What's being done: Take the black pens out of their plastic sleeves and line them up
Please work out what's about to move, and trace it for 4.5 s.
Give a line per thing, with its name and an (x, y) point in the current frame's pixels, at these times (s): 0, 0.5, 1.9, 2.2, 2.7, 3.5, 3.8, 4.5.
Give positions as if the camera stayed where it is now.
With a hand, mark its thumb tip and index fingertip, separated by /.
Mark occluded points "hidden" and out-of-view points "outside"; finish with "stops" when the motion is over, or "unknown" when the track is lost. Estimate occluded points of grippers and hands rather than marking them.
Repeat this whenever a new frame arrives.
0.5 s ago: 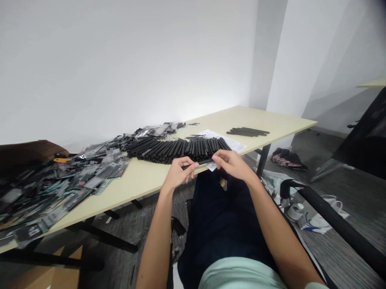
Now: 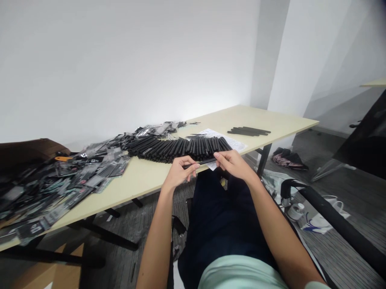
black pen: (204, 162) (204, 163) (205, 162) (204, 161) (204, 162) (204, 163) (204, 163) (211, 156)
left hand: (202, 164)/(195, 168) (202, 164)/(195, 168) (201, 163)/(196, 168) (202, 166)/(199, 165) (203, 168)/(198, 165) (203, 169)/(198, 167) (203, 168)/(198, 165) (196, 159)/(195, 165)
right hand: (214, 154)/(219, 168) (213, 155)/(220, 169) (213, 156)/(218, 166) (215, 156)/(215, 160) (215, 154)/(227, 169) (214, 156)/(225, 169) (214, 154)/(226, 169) (226, 143)/(229, 162)

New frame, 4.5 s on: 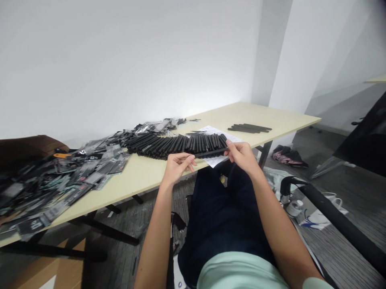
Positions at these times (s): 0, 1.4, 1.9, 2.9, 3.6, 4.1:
black pen: (211, 153) (226, 144) hidden hidden hidden hidden
black pen: hidden hidden hidden hidden (237, 130) (246, 122)
left hand: (196, 156)/(196, 162) (168, 147)/(169, 147) (169, 147)/(169, 147) (168, 148)/(171, 155) (169, 148)/(172, 155) (194, 154)/(195, 160)
right hand: (227, 140)/(229, 159) (224, 144)/(225, 155) (242, 134)/(246, 124) (236, 132)/(240, 125) (238, 130)/(237, 131) (246, 129)/(243, 121)

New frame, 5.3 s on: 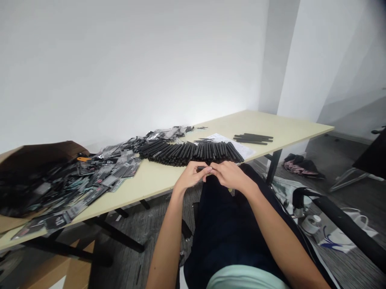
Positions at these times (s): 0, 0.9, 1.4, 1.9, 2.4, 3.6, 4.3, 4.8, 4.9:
right hand: (212, 170)/(214, 173) (217, 169)/(218, 173) (219, 169)/(222, 176) (219, 169)/(222, 176) (218, 170)/(222, 177) (219, 169)/(223, 174) stops

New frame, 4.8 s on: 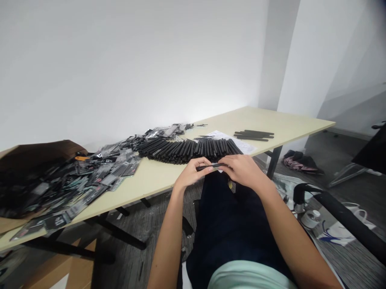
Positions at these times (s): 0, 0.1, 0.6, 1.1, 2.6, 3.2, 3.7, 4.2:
left hand: (215, 168)/(213, 169) (215, 168)/(212, 172) (213, 165)/(209, 176) (213, 165)/(206, 176) (215, 168)/(212, 170) (213, 165)/(210, 175) (213, 167)/(213, 165) (213, 163)/(209, 171)

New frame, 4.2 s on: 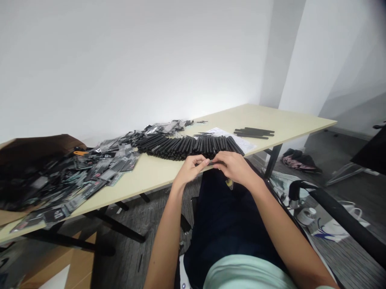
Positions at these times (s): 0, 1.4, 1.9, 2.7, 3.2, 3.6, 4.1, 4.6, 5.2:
black pen: (213, 163) (221, 161) (223, 160) (220, 159) (218, 157) (218, 159) (220, 154) (250, 144) (232, 154)

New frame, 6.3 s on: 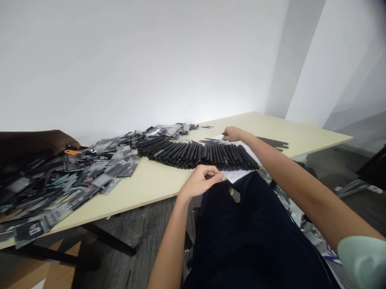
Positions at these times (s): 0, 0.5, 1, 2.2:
black pen: (225, 133) (218, 134) (218, 136) (222, 132)
thin pen refill: (216, 136) (210, 139) (208, 138) hidden
right hand: (223, 139)/(225, 137) (218, 139)/(217, 139) (215, 142)/(216, 139) (219, 139)/(220, 136)

